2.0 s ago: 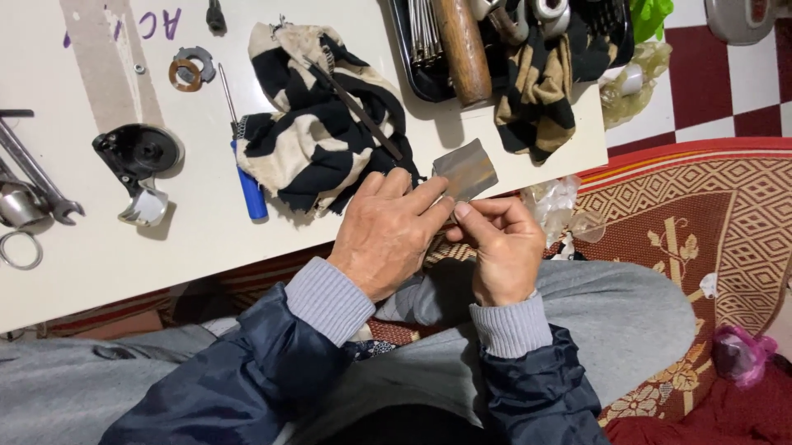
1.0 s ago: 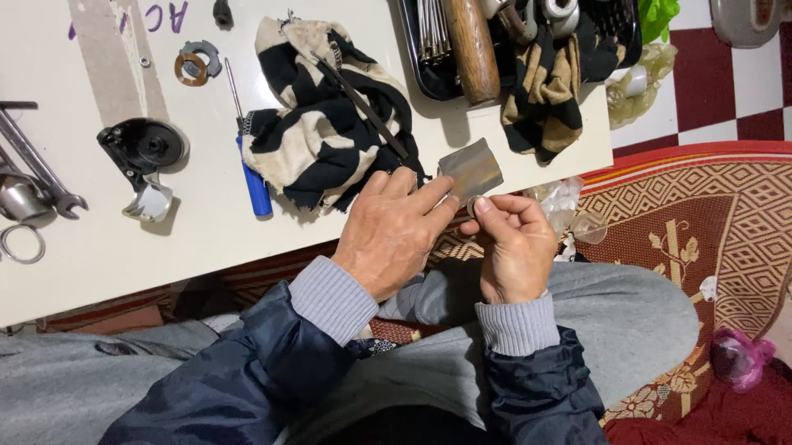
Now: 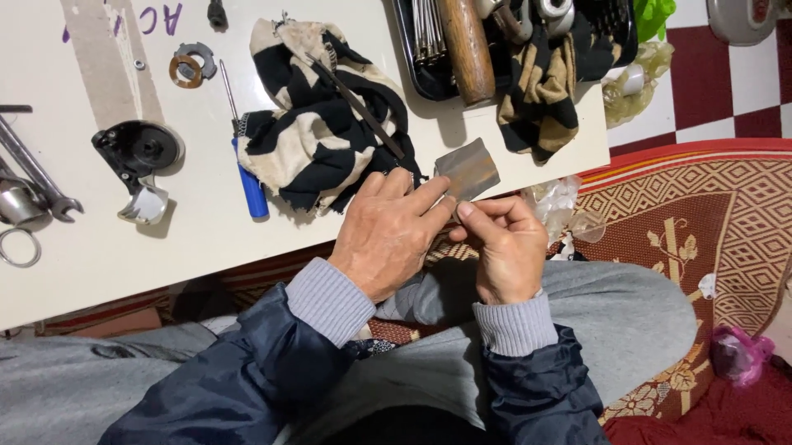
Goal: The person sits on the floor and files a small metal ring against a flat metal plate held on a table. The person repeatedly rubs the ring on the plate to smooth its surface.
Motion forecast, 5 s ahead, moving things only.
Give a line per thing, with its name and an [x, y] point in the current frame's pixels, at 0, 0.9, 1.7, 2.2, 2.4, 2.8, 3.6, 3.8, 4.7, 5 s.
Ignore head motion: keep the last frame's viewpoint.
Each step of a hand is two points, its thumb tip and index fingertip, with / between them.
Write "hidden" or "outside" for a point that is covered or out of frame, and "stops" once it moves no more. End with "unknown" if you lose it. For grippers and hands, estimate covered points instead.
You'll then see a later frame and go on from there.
small metal ring: [462, 210] [471, 208] [475, 207] [464, 210] [463, 210] [463, 209] [461, 210] [466, 207] [488, 204] [487, 207]
flat gray metal plate: [465, 172] [466, 172] [466, 173] [467, 172] [467, 172] [467, 170] [465, 171] [466, 171] [477, 180] [478, 181]
left hand: [442, 209]/[452, 197] [441, 209]/[451, 198] [440, 212]/[451, 199] [438, 214]/[451, 197] [439, 213]/[451, 198] [440, 212]/[451, 199] [442, 210]/[453, 197] [439, 209]/[451, 197] [463, 202]/[455, 205] [467, 197]/[452, 209]
right hand: [466, 204]/[479, 205] [461, 215]/[470, 211] [468, 213]/[478, 208] [472, 207]/[480, 207] [470, 207]/[477, 208] [470, 203]/[475, 210] [466, 203]/[475, 211] [467, 203]/[475, 209] [492, 202]/[500, 211] [490, 204]/[498, 213]

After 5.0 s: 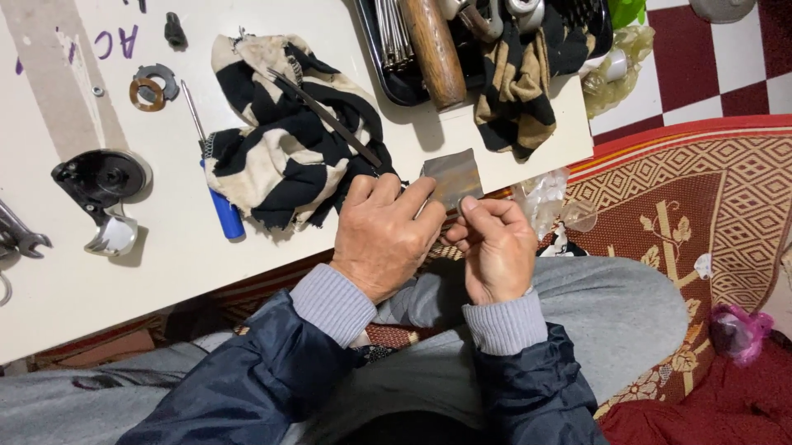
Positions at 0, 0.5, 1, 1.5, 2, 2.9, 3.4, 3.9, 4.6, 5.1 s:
right hand: [470, 201]/[479, 209] [469, 202]/[479, 209] [469, 204]/[479, 211] [470, 202]/[479, 210] [471, 202]/[480, 208] [466, 204]/[476, 212] [466, 203]/[477, 210] [478, 202]/[486, 208] [454, 218]/[449, 219] [455, 219]/[451, 220]

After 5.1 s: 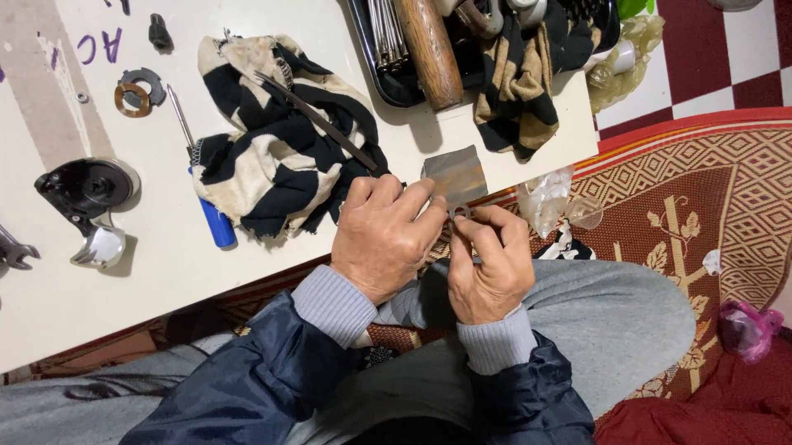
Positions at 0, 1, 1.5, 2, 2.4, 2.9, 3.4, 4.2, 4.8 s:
right hand: [458, 220]/[453, 221] [474, 204]/[478, 212] [474, 204]/[480, 211] [476, 205]/[481, 214] [479, 205]/[484, 214] [478, 207]/[483, 214] [480, 205]/[484, 213] [458, 211]/[472, 209] [453, 218]/[468, 210]

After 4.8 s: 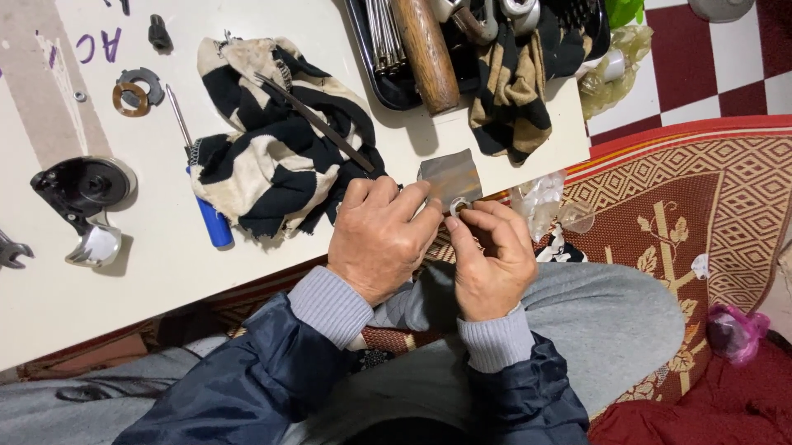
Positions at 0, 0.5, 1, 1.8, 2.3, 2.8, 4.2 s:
right hand: [449, 219]/[463, 212] [449, 218]/[464, 211] [474, 211]/[476, 207] [476, 206]/[481, 208] [474, 207]/[476, 213] stops

